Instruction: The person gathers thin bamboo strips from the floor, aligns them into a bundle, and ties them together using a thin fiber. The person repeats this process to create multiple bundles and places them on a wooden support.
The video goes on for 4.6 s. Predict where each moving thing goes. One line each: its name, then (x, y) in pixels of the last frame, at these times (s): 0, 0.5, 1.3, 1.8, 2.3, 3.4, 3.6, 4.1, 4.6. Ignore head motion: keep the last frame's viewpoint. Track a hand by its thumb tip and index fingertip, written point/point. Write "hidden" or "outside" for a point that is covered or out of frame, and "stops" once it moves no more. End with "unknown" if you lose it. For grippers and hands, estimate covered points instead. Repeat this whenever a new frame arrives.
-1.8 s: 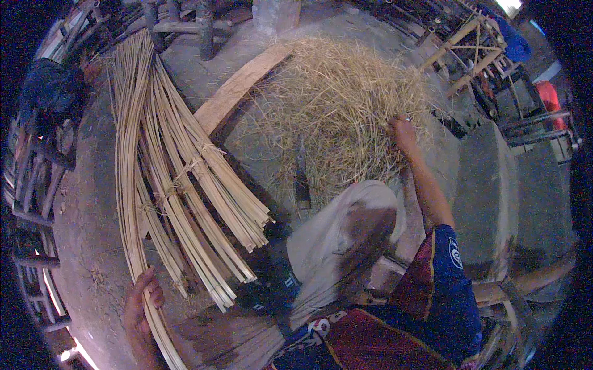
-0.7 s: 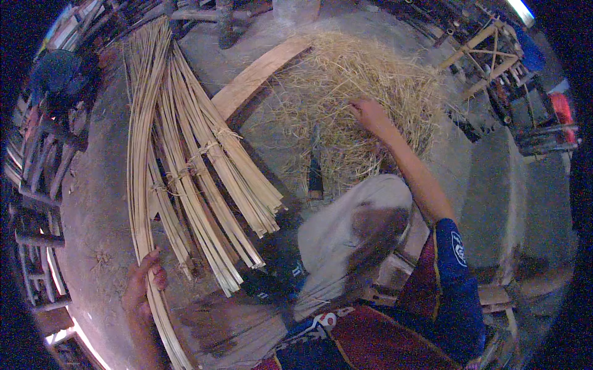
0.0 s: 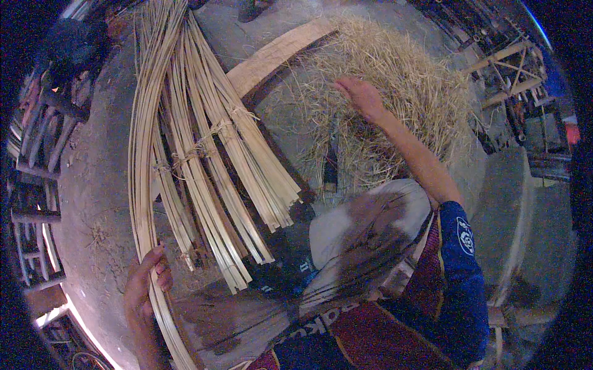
long bundle of bamboo strips: (141, 155) (138, 160) (139, 157) (142, 154) (142, 153) (133, 182) (136, 192) (146, 189) (141, 183)
thin tying fiber: hidden hidden hidden hidden hidden (367, 83) (363, 72) (348, 65) (320, 50)
left hand: (157, 249)/(161, 247) (157, 249)/(160, 248) (161, 250)/(163, 248) (162, 262)/(161, 258) (161, 257)/(159, 253) (164, 251)/(167, 256) (173, 259)/(175, 263) (183, 267)/(182, 267) (182, 269)/(182, 274)
right hand: (339, 96)/(338, 86) (323, 135)/(323, 135) (333, 27)/(331, 23) (310, 61)/(308, 57) (295, 65)/(295, 62) (360, 44)/(350, 53) (361, 32)/(342, 41) (337, 60)/(330, 64) (334, 68)/(324, 69)

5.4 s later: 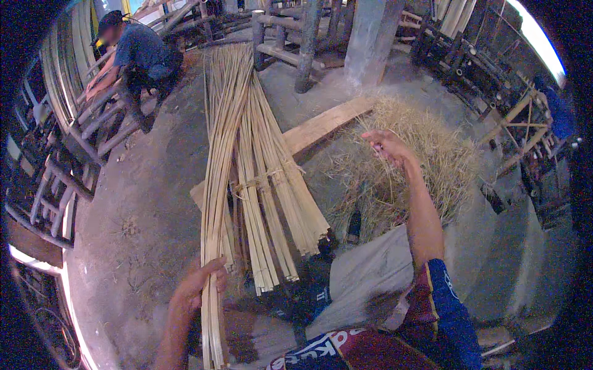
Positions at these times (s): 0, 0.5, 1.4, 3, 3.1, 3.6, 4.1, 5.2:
long bundle of bamboo strips: (215, 187) (216, 185) (215, 185) (210, 214) (208, 214) (198, 221) (199, 229) (208, 222)
thin tying fiber: (369, 135) (361, 126) (353, 124) (252, 244) (248, 248) (225, 243) (206, 237) hidden
left hand: (223, 262)/(220, 263) (223, 262)/(222, 264) (224, 264)/(221, 265) (228, 258)/(230, 262) (228, 258)/(231, 261) (221, 258)/(223, 258) (220, 259)/(223, 259) (236, 264)/(222, 246)
right hand: (372, 136)/(365, 138) (366, 134)/(359, 133) (362, 132)/(360, 135) (244, 232)/(239, 230) (236, 240)/(231, 238) (226, 256)/(223, 258) (209, 236)/(204, 234) (217, 255)/(203, 253)

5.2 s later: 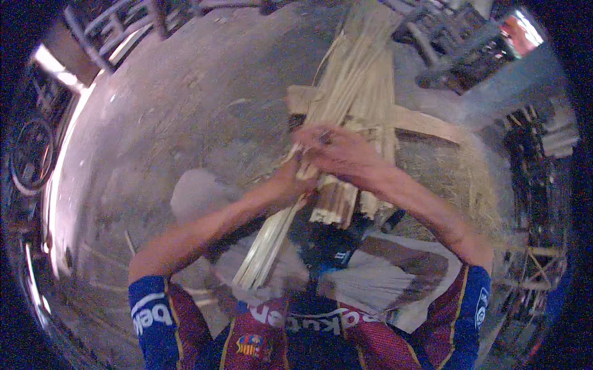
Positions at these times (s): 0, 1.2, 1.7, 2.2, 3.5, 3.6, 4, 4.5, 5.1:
long bundle of bamboo strips: (320, 125) (352, 99) (324, 131) (321, 128) (316, 135) (317, 136) (321, 128) (318, 145) (317, 141)
left hand: (318, 182)/(312, 155) (316, 164)/(312, 166) (314, 157)/(300, 158) (311, 164)/(297, 167) (312, 175)/(303, 171) (315, 185)/(310, 178) (319, 192)/(316, 189) (318, 196)/(315, 188) (316, 191)/(318, 184)
right hand: (313, 160)/(300, 149) (303, 153)/(300, 143) (337, 151)/(334, 141) (321, 137)/(329, 134) (329, 154)/(334, 149) (335, 173)/(339, 167) (298, 135)/(303, 130) (341, 185)/(345, 183) (332, 155)/(335, 154)

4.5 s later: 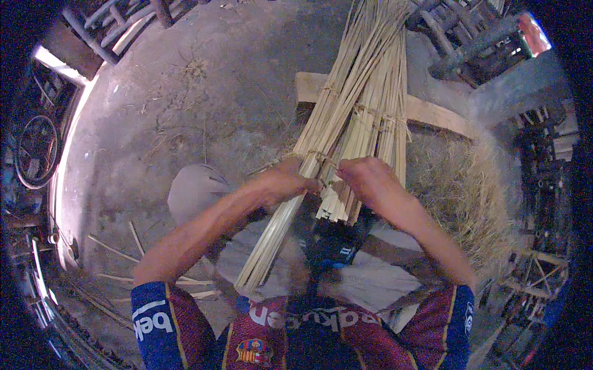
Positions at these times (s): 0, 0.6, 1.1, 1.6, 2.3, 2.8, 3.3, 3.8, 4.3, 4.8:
long bundle of bamboo strips: (320, 134) (319, 130) (338, 121) (342, 108) (336, 108) (336, 107) (335, 108) (339, 110) (338, 110) (348, 122)
thin tying fiber: (318, 156) (313, 148) (318, 154) (325, 141) (313, 136) (309, 158) (321, 151) (310, 171) (314, 167) (324, 164)
left hand: (320, 188)/(317, 178) (317, 182)/(320, 175) (322, 150)/(318, 125) (320, 137)/(318, 131) (309, 137)/(307, 131) (311, 141)/(306, 139) (321, 150)/(312, 150) (319, 147)/(311, 148) (305, 143)/(291, 143) (340, 184)/(333, 190)
right hand: (344, 176)/(348, 174) (334, 145)/(338, 143) (332, 153)/(332, 144) (359, 83)/(361, 92) (354, 77)/(357, 85) (355, 66)/(355, 70) (348, 107)/(355, 109) (325, 195)/(323, 186) (325, 183)/(328, 181) (392, 106)/(367, 115)

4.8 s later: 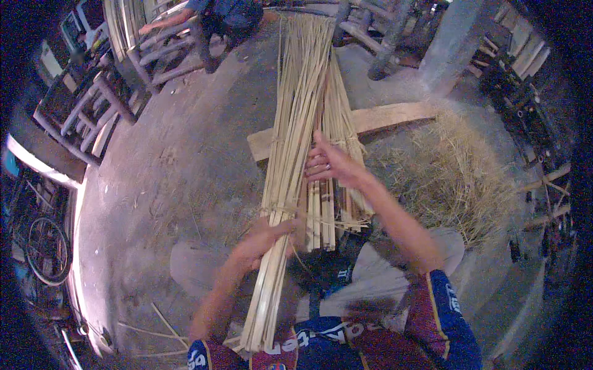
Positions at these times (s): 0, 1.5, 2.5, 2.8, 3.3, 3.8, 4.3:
long bundle of bamboo strips: (288, 166) (278, 145) (287, 140) (273, 135) (260, 125) (246, 128) (264, 128)
thin tying fiber: (282, 209) (279, 153) (286, 145) (272, 139) (260, 128) (247, 125) (265, 127)
tied bundle of bamboo strips: (318, 148) (318, 148) (320, 143) (304, 139) (291, 128) (270, 130) (291, 127)
left hand: (297, 222)/(296, 227) (281, 181)/(289, 181) (287, 177)/(297, 174) (255, 166)/(279, 161) (238, 152)/(276, 151) (221, 150)/(272, 144) (254, 163)/(292, 158)
right hand: (321, 135)/(308, 152) (338, 154)/(336, 161) (319, 189)/(321, 184) (291, 189)/(302, 184) (432, 157)/(431, 161) (386, 129)/(389, 124) (388, 173)/(379, 175)

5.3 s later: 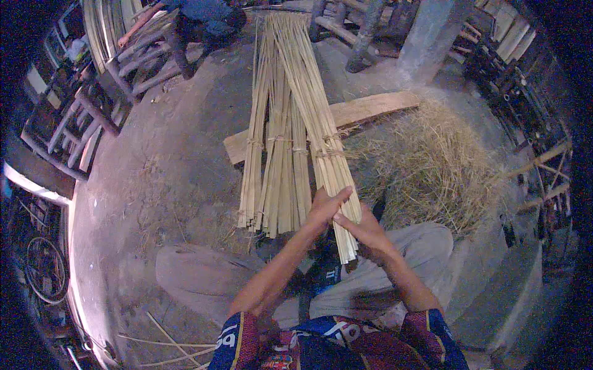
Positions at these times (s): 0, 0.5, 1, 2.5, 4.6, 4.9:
wide tied bundle of bamboo strips: (328, 143) (321, 130) (326, 121) (325, 130) (331, 132) (331, 132)
tied bundle of bamboo strips: (316, 141) (316, 141) (316, 141) (302, 131) (311, 135) (313, 132)
left hand: (351, 187)/(346, 186) (336, 166)/(332, 165) (325, 158)/(331, 170) (321, 184)/(319, 197) (311, 190)/(317, 194) (311, 185)/(326, 188)
right hand: (334, 218)/(342, 201) (325, 193)/(336, 178) (340, 179)/(339, 178) (335, 190)/(334, 193) (317, 197)/(314, 196) (334, 200)/(335, 203)

